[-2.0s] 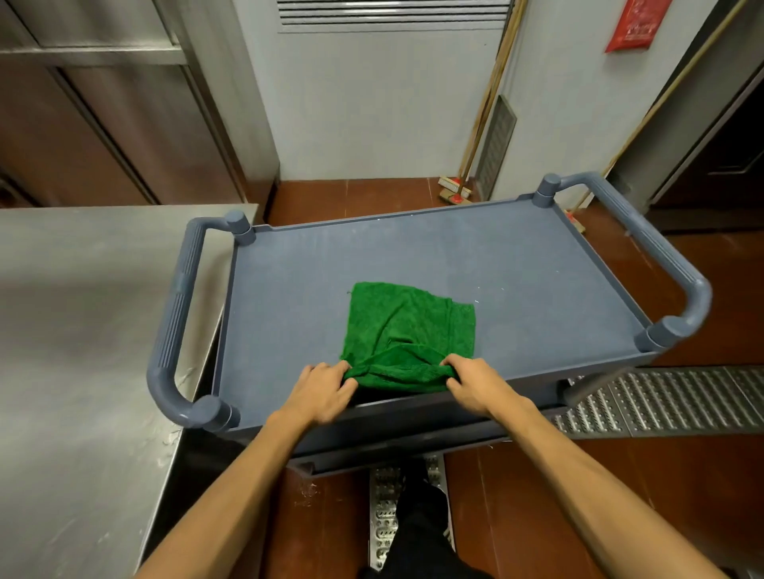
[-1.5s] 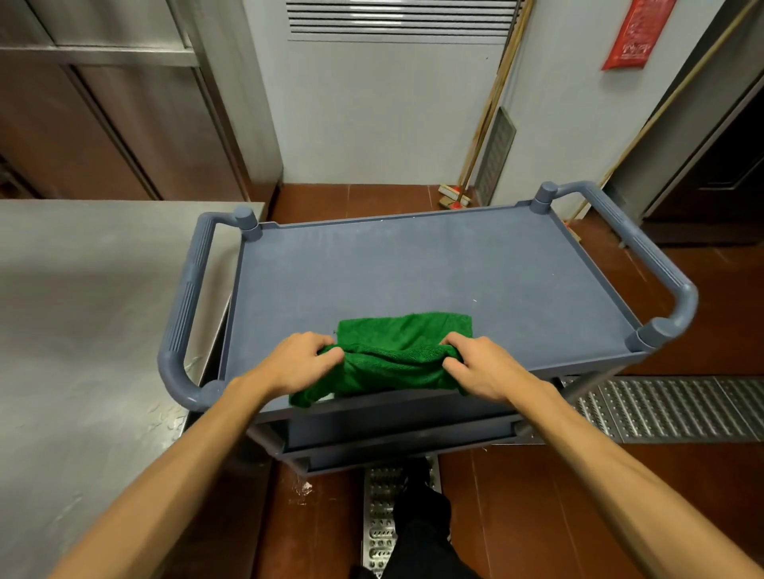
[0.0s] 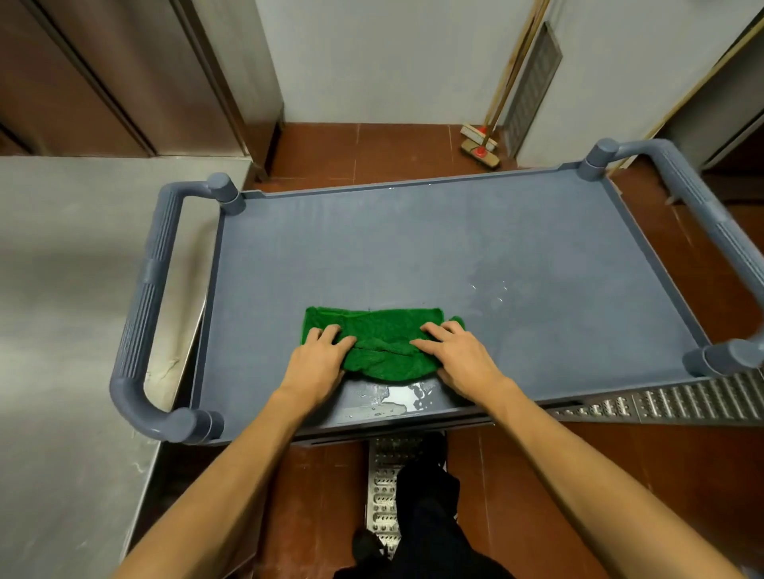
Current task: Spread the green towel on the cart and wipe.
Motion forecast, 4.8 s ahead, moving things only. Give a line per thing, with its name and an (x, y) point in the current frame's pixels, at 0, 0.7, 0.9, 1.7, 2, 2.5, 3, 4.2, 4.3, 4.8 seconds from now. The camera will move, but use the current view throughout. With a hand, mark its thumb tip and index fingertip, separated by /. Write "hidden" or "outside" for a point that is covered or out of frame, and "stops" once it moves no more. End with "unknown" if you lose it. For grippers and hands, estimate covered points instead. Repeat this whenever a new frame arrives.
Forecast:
green towel: (382, 341) (399, 383) (402, 392) (471, 244) (512, 175) (508, 195) (510, 204) (511, 319) (509, 330) (490, 369)
left hand: (339, 373)/(349, 336) (354, 410)/(367, 380) (354, 419)/(368, 389) (415, 234)/(423, 215) (460, 170)/(468, 148) (472, 221)/(479, 189) (458, 224)/(482, 195) (452, 326)/(476, 304) (448, 336)/(473, 314) (422, 387)/(452, 359)
right hand: (444, 358)/(413, 336) (463, 400)/(434, 384) (461, 401)/(439, 383) (537, 237)/(520, 228) (573, 172)/(553, 159) (562, 205)/(541, 175) (567, 221)/(537, 195) (574, 347)/(542, 311) (572, 358)/(540, 319) (553, 390)/(520, 358)

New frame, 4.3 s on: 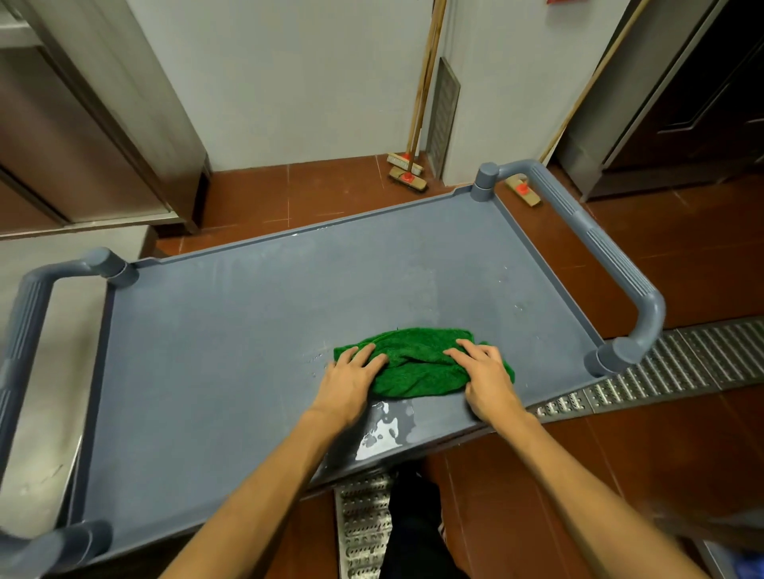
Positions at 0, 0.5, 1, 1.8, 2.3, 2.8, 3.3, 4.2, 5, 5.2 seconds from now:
green towel: (419, 362) (403, 407) (353, 439) (293, 458) (325, 390) (323, 359) (327, 363) (329, 442) (342, 411) (374, 359)
left hand: (359, 380)/(383, 352) (335, 441)/(364, 404) (282, 488)/(313, 448) (201, 496)/(241, 463) (264, 391)/(275, 390) (308, 382)/(297, 337) (313, 381)/(297, 367) (313, 472)/(297, 446) (312, 415)/(300, 412) (344, 360)/(333, 358)
right hand: (482, 379)/(448, 345) (466, 418)/(433, 389) (407, 438)/(386, 417) (370, 442)/(343, 429) (378, 346)/(377, 339) (355, 366)/(342, 326) (351, 364)/(346, 341) (352, 445)/(346, 420) (376, 414)/(361, 380) (407, 365)/(395, 322)

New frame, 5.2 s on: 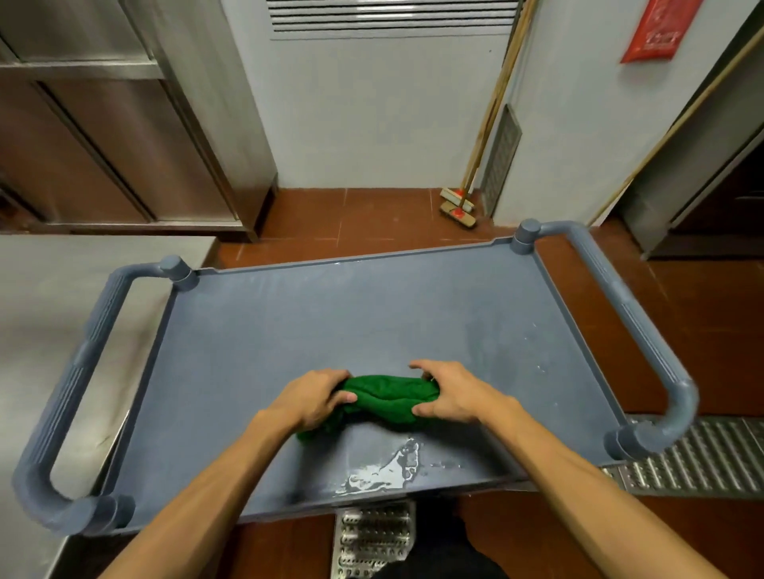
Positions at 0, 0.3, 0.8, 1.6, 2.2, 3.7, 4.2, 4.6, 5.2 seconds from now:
green towel: (384, 398) (446, 338) (487, 260) (485, 279) (489, 329) (425, 461) (356, 471) (296, 481) (251, 492)
left hand: (356, 394)/(347, 389) (420, 332)/(409, 324) (461, 266)/(452, 259) (455, 292)/(454, 275) (460, 341)/(459, 322) (399, 488)/(398, 455) (320, 503)/(324, 471) (258, 510)/(268, 480) (203, 516)/(221, 484)
right hand: (415, 411)/(411, 365) (477, 353)/(464, 319) (517, 272)/(508, 247) (517, 293)/(508, 271) (527, 349)/(516, 325) (444, 468)/(452, 444) (369, 476)/(384, 451) (311, 482)/(331, 456) (276, 507)/(286, 464)

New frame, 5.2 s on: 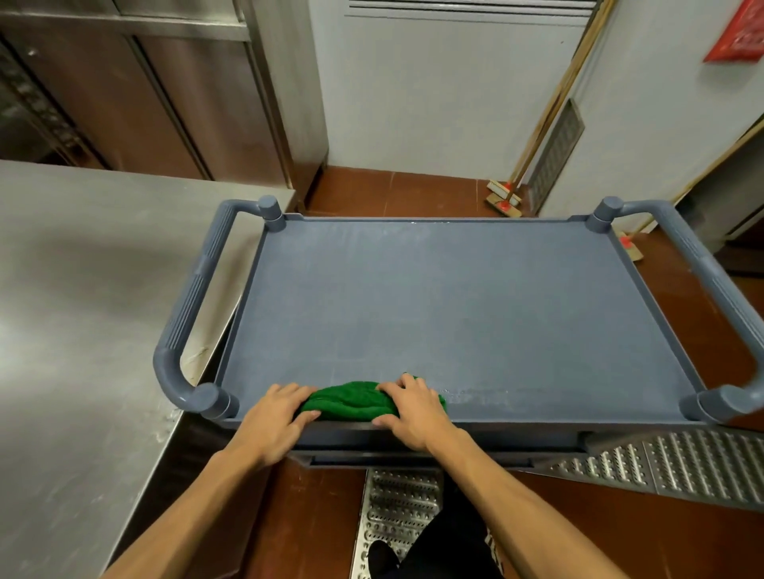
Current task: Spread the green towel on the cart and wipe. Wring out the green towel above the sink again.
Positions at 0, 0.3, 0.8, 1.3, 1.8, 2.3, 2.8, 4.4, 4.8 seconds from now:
green towel: (351, 401) (349, 395) (336, 435) outside hidden hidden hidden hidden hidden
left hand: (318, 409)/(321, 393) (318, 402)/(323, 383) (312, 421)/(324, 408) outside unknown
right hand: (373, 417)/(378, 385) (375, 402)/(379, 377) (341, 418)/(341, 403) outside unknown

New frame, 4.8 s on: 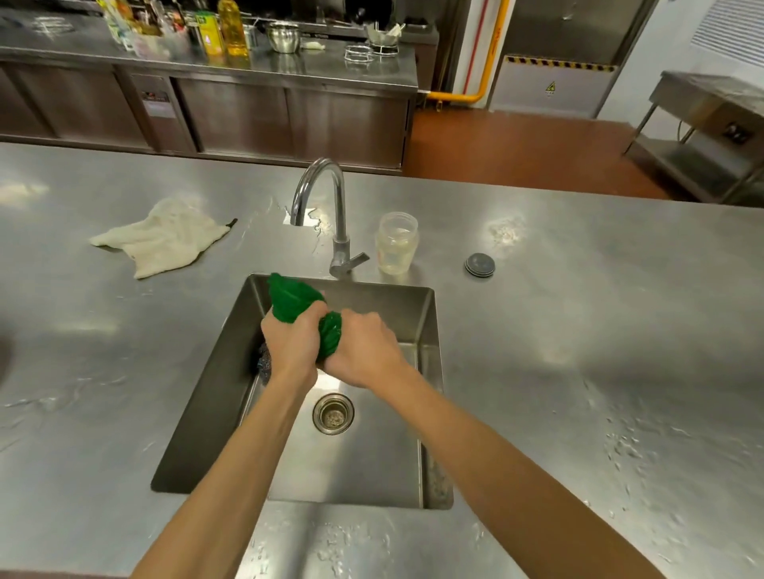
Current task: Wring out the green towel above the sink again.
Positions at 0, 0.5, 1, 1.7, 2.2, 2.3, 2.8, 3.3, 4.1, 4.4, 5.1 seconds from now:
green towel: (306, 313) (314, 316) (340, 333) (343, 303) (340, 288) (340, 288) (362, 292) (374, 292) (429, 304) (546, 353) outside
left hand: (326, 311)/(320, 302) (334, 303)/(312, 273) (336, 300)/(333, 306) (350, 254)/(342, 280) (360, 243)/(336, 263) (360, 242)/(337, 260) (383, 253)/(370, 260) (390, 285)/(372, 291) (427, 256)/(422, 267) (540, 289)/(526, 307) outside
right hand: (320, 353)/(332, 339) (324, 373)/(333, 334) (370, 369)/(370, 307) (337, 364)/(348, 344) (327, 349)/(324, 330) (324, 346)/(318, 329) (344, 326)/(358, 311) (357, 346)/(371, 348) (413, 341)/(442, 292) (604, 371)/(604, 336) outside

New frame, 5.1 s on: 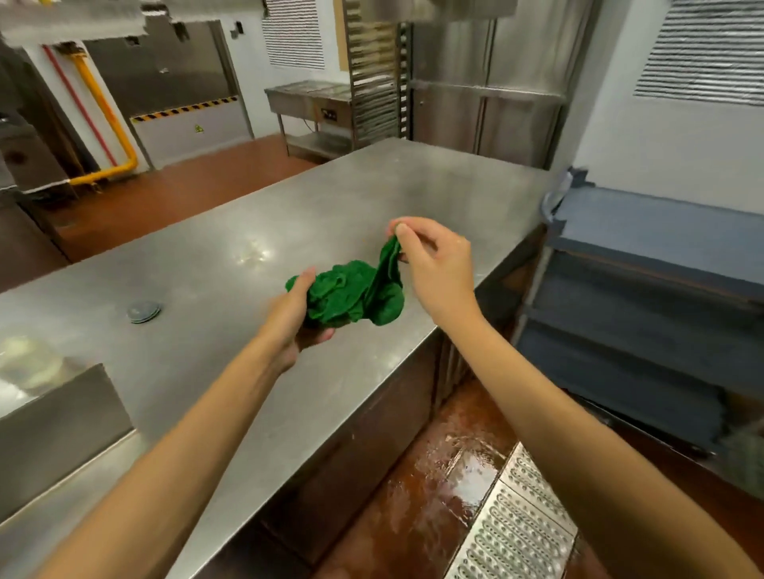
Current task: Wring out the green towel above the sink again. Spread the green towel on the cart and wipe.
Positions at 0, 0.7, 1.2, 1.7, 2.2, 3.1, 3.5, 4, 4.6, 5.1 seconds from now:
green towel: (351, 293) (530, 265) (535, 249) (545, 245) (603, 232) (689, 205) (680, 156) (669, 109) (626, 185) (622, 200)
left hand: (317, 268)/(327, 291) (505, 233)/(504, 235) (511, 164)/(517, 192) (520, 192)/(521, 197) (607, 180)/(592, 194) (658, 149)/(644, 164) (687, 78)/(668, 93) (675, 31)/(661, 43) (602, 185)/(601, 181) (594, 214)/(593, 206)
right hand: (404, 229)/(389, 231) (609, 233)/(597, 226) (630, 224)/(605, 222) (569, 247)/(579, 245) (654, 213)/(660, 208) (728, 177)/(740, 175) (754, 101)/(759, 100) (735, 48)/(743, 42) (653, 200)/(654, 199) (656, 220)/(648, 213)

